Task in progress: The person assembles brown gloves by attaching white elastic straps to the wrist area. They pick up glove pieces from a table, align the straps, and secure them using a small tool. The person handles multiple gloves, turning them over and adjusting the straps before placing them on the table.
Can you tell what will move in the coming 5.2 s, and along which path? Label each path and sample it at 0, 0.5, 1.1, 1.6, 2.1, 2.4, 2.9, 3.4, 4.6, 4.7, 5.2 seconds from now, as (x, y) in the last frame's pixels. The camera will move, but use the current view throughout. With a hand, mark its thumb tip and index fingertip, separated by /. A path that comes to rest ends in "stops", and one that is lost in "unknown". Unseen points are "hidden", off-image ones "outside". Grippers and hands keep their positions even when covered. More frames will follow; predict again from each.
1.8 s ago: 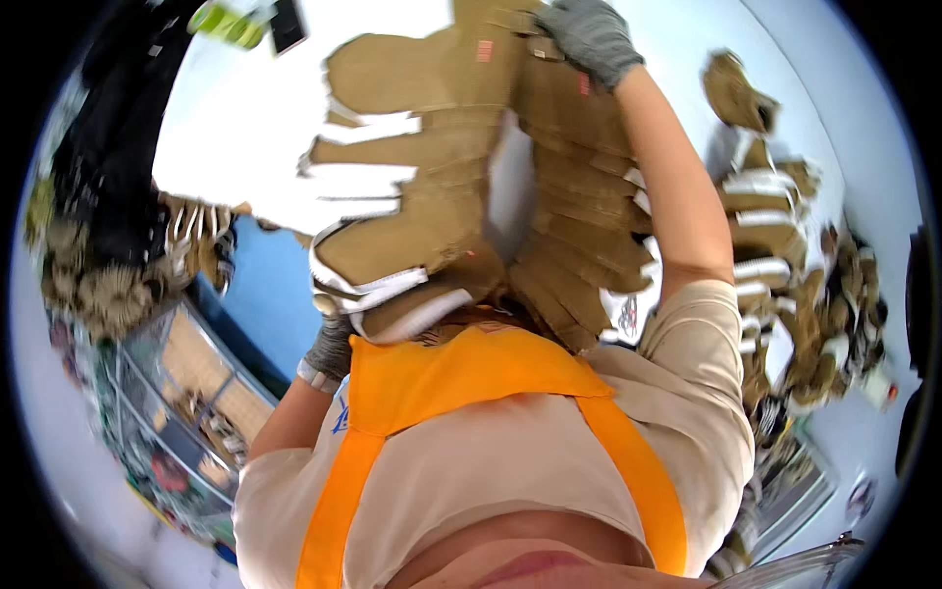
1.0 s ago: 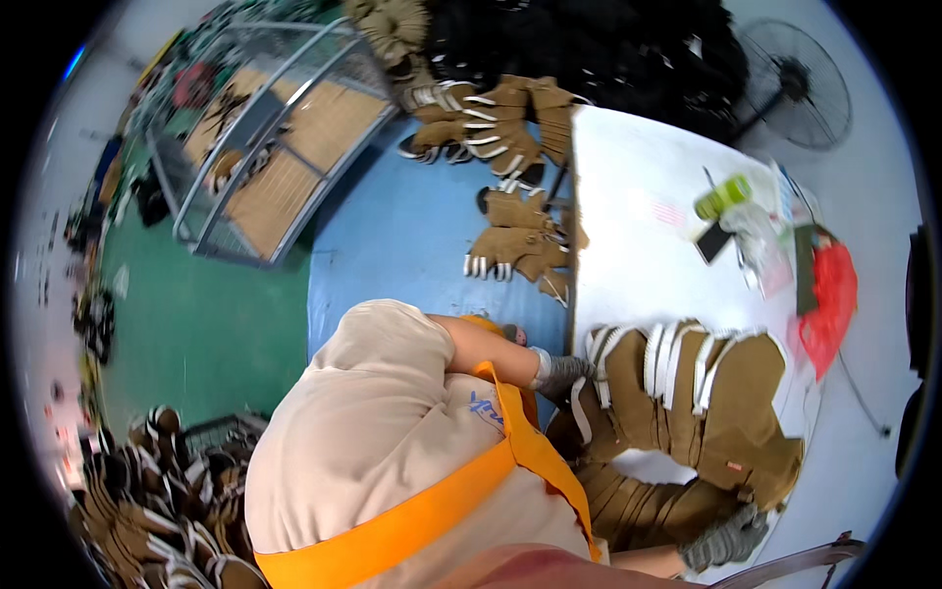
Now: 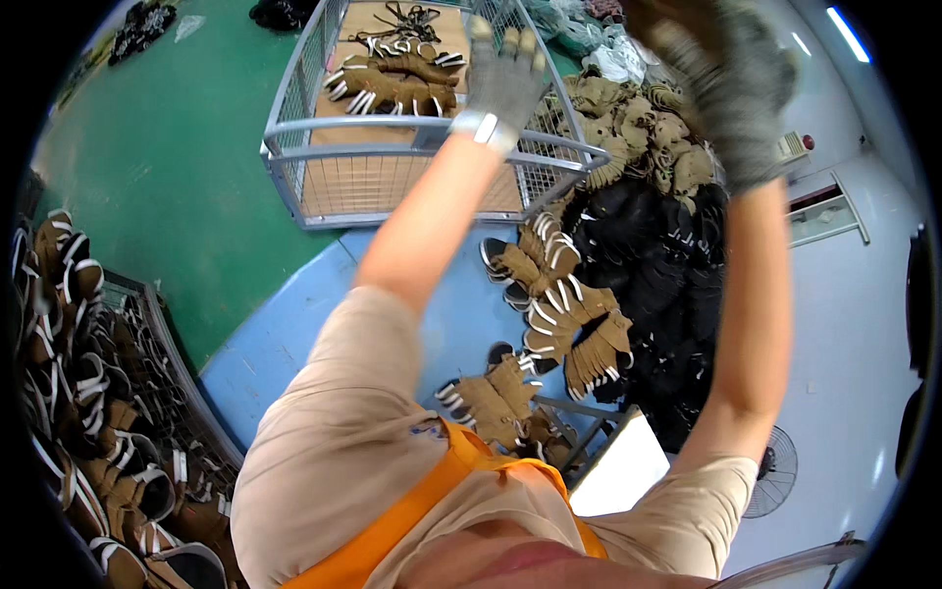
bundle of brown boot uppers: (670, 29) (413, 41) (413, 41) hidden hidden hidden hidden hidden hidden hidden hidden
left hand: (536, 102)/(550, 76) (389, 391)/(384, 386) (499, 518)/(500, 509) outside outside outside unknown
right hand: (697, 108)/(719, 55) (464, 426)/(459, 418) (499, 545)/(497, 540) outside (446, 588)/(439, 580) outside/(360, 587) unknown

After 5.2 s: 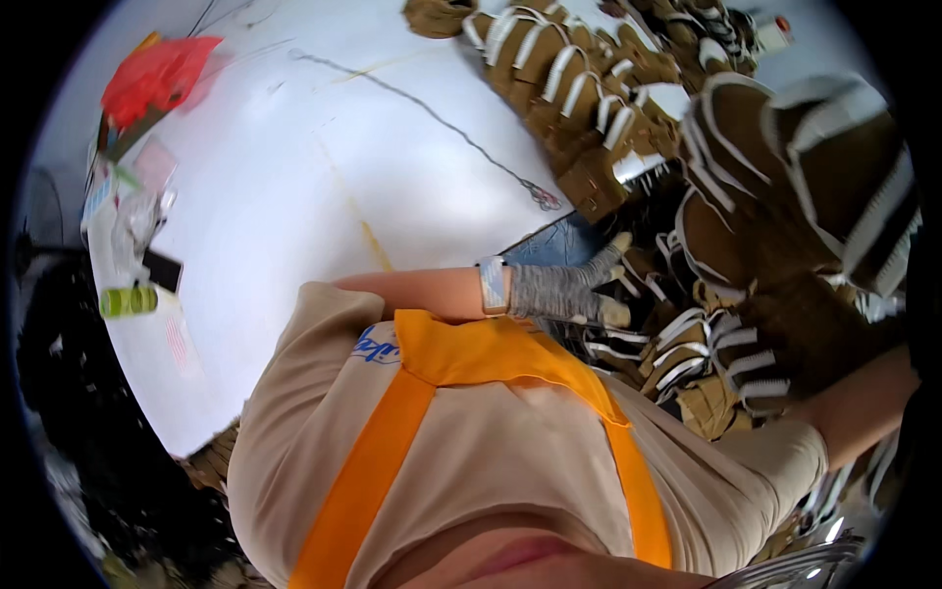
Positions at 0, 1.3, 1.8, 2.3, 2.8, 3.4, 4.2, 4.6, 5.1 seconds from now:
row of brown boot uppers with white edging: (559, 100) (559, 100) (559, 100) (550, 103) (549, 97) (555, 98) (553, 93) (525, 73) (525, 73)
left hand: (595, 328)/(634, 266) (244, 235)/(199, 252) (297, 222)/(272, 203) (545, 234)/(541, 228) (544, 207)/(541, 202) (528, 219)/(533, 199) (448, 241)/(451, 233) (437, 245)/(438, 237) (427, 210)/(427, 206)

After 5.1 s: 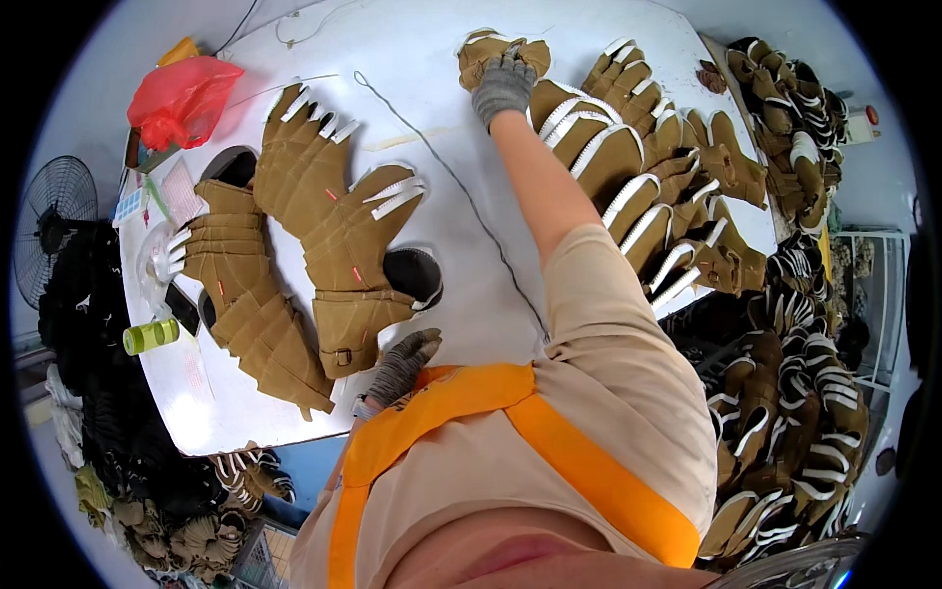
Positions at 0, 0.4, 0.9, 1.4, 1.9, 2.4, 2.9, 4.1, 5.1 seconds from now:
bundle of brown boot uppers: (294, 253) (294, 253) (294, 253) (299, 267) (321, 247) (328, 233) (324, 232) (322, 208) (324, 204)
small bunch of brown fabric pieces: (500, 59) (487, 52) (527, 59) stops
white plastic tie string: hidden hidden hidden hidden hidden hidden hidden (340, 334) (358, 327)
left hand: (433, 348)/(438, 336) (433, 339)/(435, 330) (440, 338)/(442, 327) (340, 346)/(329, 334) (265, 313)/(250, 302) (314, 323)/(280, 296) (293, 353)/(298, 316) (294, 353)/(289, 315) (339, 314)/(331, 299)
right hand: (479, 80)/(497, 60) (514, 34)/(519, 26) (545, 51)/(545, 37) (507, 101)/(509, 87) (427, 268)/(433, 264) (410, 272)/(425, 246) (383, 302)/(355, 287) (350, 323)/(351, 325) (386, 327)/(380, 325)

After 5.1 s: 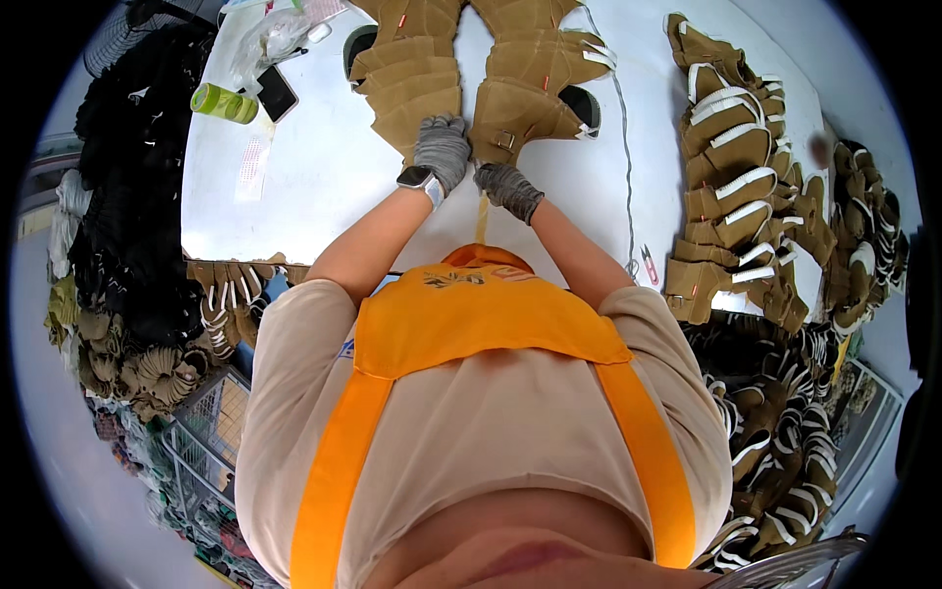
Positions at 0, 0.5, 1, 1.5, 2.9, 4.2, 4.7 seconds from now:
bundle of brown boot uppers: (471, 62) (471, 56) (472, 56) (473, 58) (469, 91) stops
white plastic tie string: (474, 169) (473, 179) (469, 184) (470, 185) (493, 200) hidden (443, 156)
left hand: (462, 148)/(460, 132) (465, 160)/(463, 146) (461, 158)/(463, 148) (465, 159)/(463, 144) (460, 144)/(459, 129) (462, 143)/(457, 131) (427, 156)/(426, 144)
right hand: (488, 190)/(483, 185) (478, 193)/(481, 196) (473, 195)/(477, 199) (482, 200)/(478, 199) (506, 246)/(513, 243) (448, 236)/(460, 229) (500, 153)/(483, 136)

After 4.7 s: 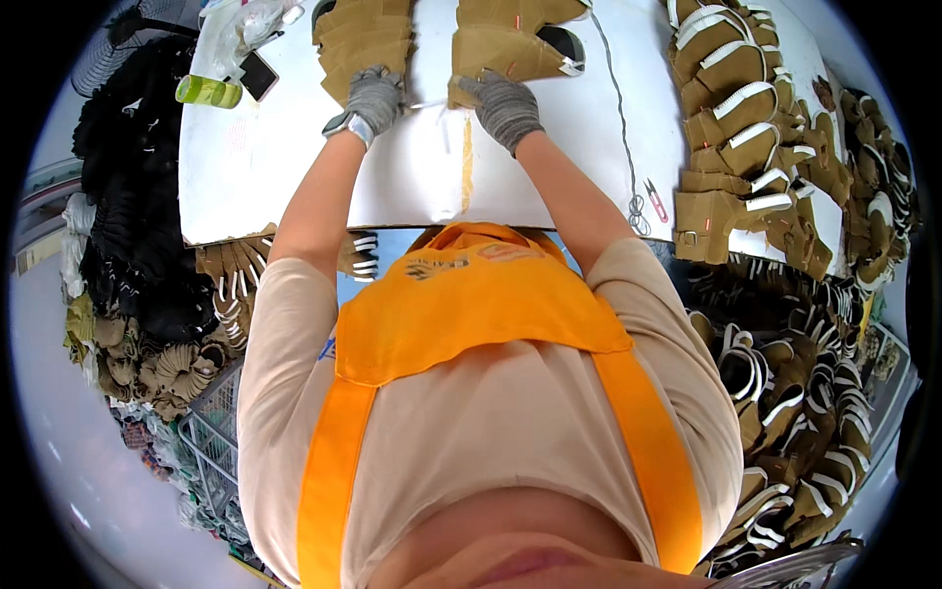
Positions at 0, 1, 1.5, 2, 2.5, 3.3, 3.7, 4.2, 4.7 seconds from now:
white plastic tie string: (422, 106) (420, 152) (456, 204) (489, 239) (488, 289) (516, 257) (550, 247) (586, 297) (530, 262)
left hand: (405, 108)/(404, 96) (426, 191)/(426, 185) (419, 160)/(426, 137) (426, 155)/(449, 133) (542, 250)/(547, 271) (511, 280)/(490, 289) (559, 255)/(552, 273) (555, 308)/(550, 302) (505, 286)/(501, 286)
right hand: (477, 92)/(458, 79) (425, 169)/(427, 173) (427, 153)/(425, 142) (513, 301)/(517, 294) (509, 380)/(509, 381) (612, 234)/(616, 215) (538, 283)/(535, 266) (575, 308)/(568, 301) (588, 212)/(593, 213)

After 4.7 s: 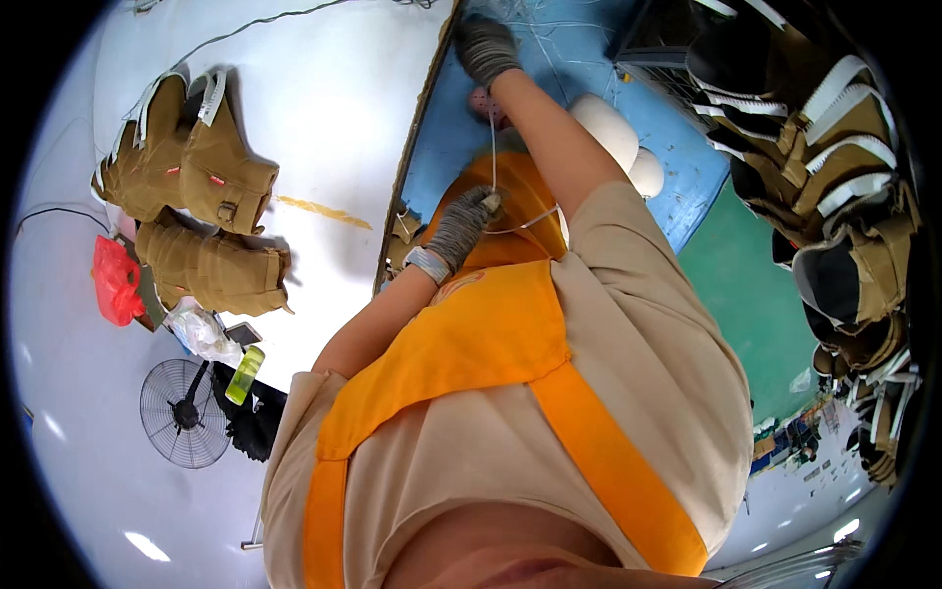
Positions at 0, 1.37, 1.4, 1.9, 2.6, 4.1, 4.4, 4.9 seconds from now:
bundle of brown boot uppers: (194, 206) (194, 206) (194, 206) (199, 228) (198, 229) (188, 218) stops
white plastic tie string: (492, 140) (535, 98) (529, 89) hidden hidden hidden hidden hidden
left hand: (495, 197)/(500, 195) (404, 178)/(409, 164) (382, 187)/(387, 172) (255, 285)/(253, 283) (269, 291)/(291, 251) (210, 250)/(200, 257) (217, 248)/(200, 252) (216, 243)/(199, 248)
right hand: (458, 36)/(466, 27) (497, 35)/(508, 22) (504, 35)/(517, 21) (253, 174)/(280, 110) (271, 265)/(234, 269) (260, 244)/(236, 258) (264, 248)/(244, 258) (266, 236)/(234, 243)

